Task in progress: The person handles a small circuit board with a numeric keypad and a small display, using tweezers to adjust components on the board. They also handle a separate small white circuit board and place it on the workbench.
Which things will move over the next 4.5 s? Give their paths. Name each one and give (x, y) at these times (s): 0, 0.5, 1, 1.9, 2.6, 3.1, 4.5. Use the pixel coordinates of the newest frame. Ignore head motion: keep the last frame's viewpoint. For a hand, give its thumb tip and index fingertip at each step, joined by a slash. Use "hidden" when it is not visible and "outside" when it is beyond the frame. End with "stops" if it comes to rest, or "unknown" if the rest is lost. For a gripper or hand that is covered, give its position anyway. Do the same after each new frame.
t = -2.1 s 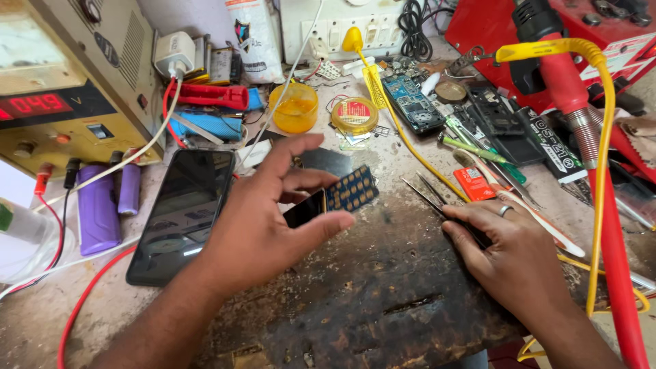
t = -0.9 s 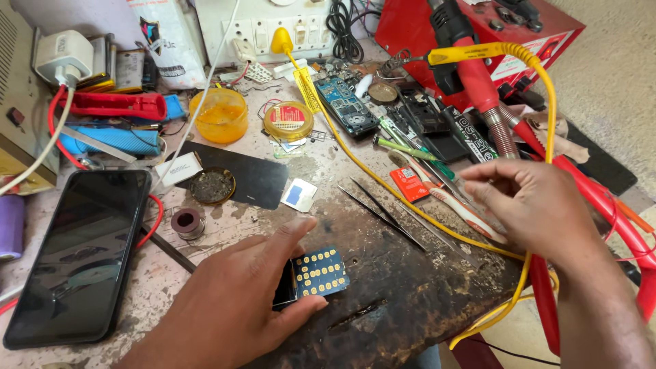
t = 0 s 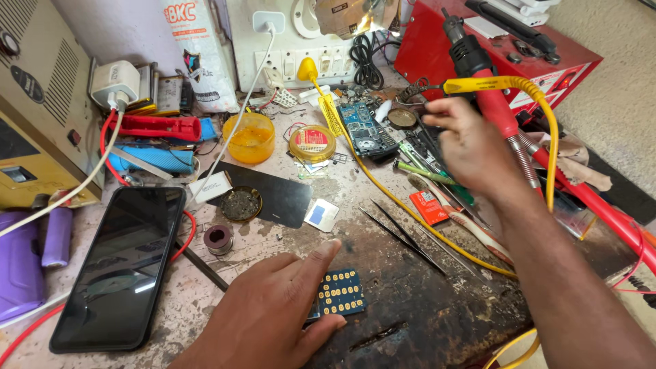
left hand: (334, 327)/(333, 242) (335, 327)/(332, 240) (336, 328)/(331, 238) (342, 316)/(337, 245) (338, 313)/(321, 288) (341, 309)/(318, 280) (345, 312)/(322, 286)
right hand: (449, 135)/(433, 110) (460, 168)/(456, 164) (458, 168)/(441, 164) (445, 154)/(442, 156) (406, 282)/(395, 256) (389, 278)/(389, 265) (369, 273)/(373, 264)

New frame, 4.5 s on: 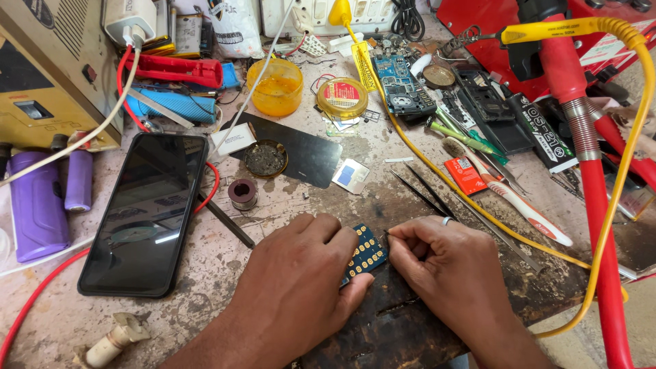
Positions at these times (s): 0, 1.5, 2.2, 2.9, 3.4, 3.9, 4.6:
blue keypad circuit board with display: (362, 254) (379, 247) (368, 239) (372, 234) (401, 250) (358, 229) (379, 185)
left hand: (364, 284)/(342, 254) (370, 266)/(383, 225) (359, 229)/(388, 223) (382, 253)/(397, 239) (368, 259)/(380, 235) (375, 254)/(374, 255) (329, 200)/(312, 145)
right hand: (392, 245)/(396, 235) (440, 238)/(431, 193) (410, 236)/(423, 183) (412, 240)/(423, 189) (451, 244)/(434, 213) (437, 250)/(430, 212) (416, 221)/(412, 189)

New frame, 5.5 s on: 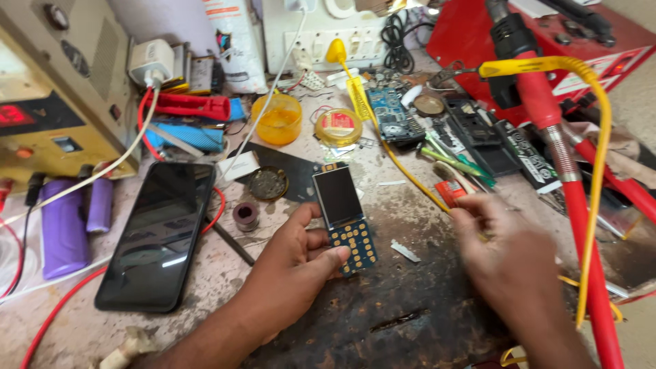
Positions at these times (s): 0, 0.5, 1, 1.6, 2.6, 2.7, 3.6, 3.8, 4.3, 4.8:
dark metal tweezers: (436, 220) (453, 230) (469, 235) (430, 256) (422, 260) (420, 260) (424, 260) (426, 260) (428, 260) (432, 251)
left hand: (345, 250)/(344, 213) (339, 247)/(337, 207) (342, 249)/(337, 207) (342, 247)/(337, 207) (340, 249)/(337, 207) (340, 249)/(338, 208) (340, 250)/(338, 210) (345, 258)/(338, 212) (348, 270)/(333, 205) (347, 270)/(332, 202)
right hand: (459, 215)/(464, 204) (472, 253)/(465, 213) (480, 231)/(478, 222) (417, 270)/(434, 250) (410, 277)/(429, 256) (410, 277)/(429, 256) (408, 277)/(426, 258) (407, 277)/(425, 258) (407, 276)/(425, 260) (422, 268)/(439, 246)

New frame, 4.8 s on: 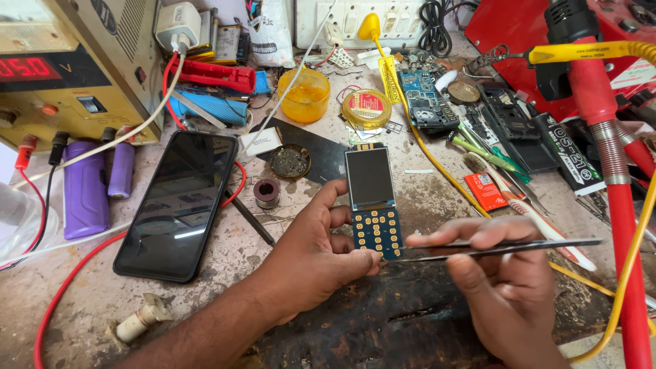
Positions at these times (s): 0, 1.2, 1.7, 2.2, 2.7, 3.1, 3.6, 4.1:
blue keypad circuit board with display: (373, 205) (389, 199) (382, 185) (388, 186) (386, 191) (371, 194) (381, 199) (387, 201)
dark metal tweezers: (497, 249) (491, 257) (487, 244) (508, 257) (488, 233) (488, 261) (491, 207) (511, 199)
left hand: (373, 257)/(361, 185) (386, 262)/(374, 176) (390, 250)/(363, 159) (391, 254)/(359, 162) (393, 251)/(386, 187) (374, 247)/(362, 169) (386, 260)/(380, 191) (391, 262)/(384, 185)
right hand: (455, 264)/(476, 244) (411, 270)/(429, 239) (415, 263)/(430, 232) (415, 262)/(451, 225) (415, 261)/(432, 221) (406, 267)/(426, 230) (417, 219)/(421, 198) (437, 200)/(446, 178)

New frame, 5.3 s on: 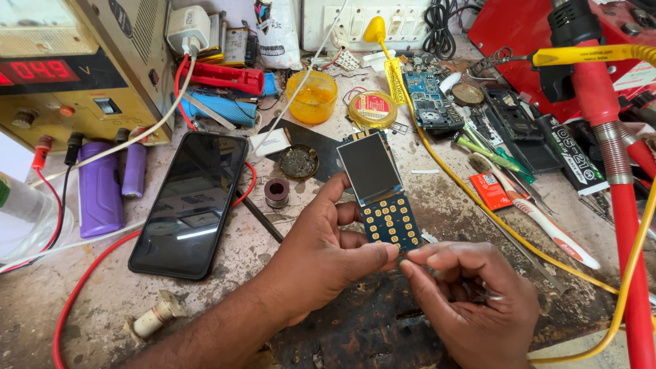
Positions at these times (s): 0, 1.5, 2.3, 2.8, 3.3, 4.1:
dark metal tweezers: hidden hidden hidden (503, 276) (488, 247) (480, 241)
right hand: (413, 270)/(436, 260) (417, 257)/(440, 245) (410, 263)/(433, 239) (429, 262)/(449, 239) (418, 258)/(434, 231) (413, 255)/(428, 229)

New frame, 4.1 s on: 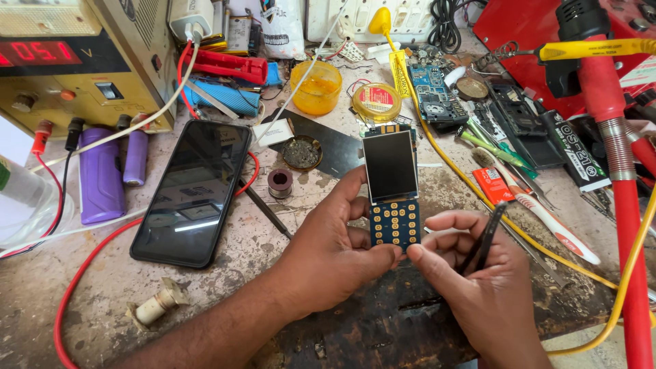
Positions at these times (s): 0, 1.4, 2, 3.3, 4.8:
blue keypad circuit board with display: (393, 193) (392, 195) (402, 203) (392, 261) (379, 266)
dark metal tweezers: (485, 239) (441, 227) stops
left hand: (394, 252)/(386, 168) (401, 252)/(394, 180) (405, 266)/(404, 189) (389, 304)/(394, 231) (372, 298)/(378, 241)
right hand: (418, 251)/(433, 225) (416, 263)/(426, 245) (429, 275)/(444, 239) (470, 205)/(461, 193) (403, 253)/(407, 250)

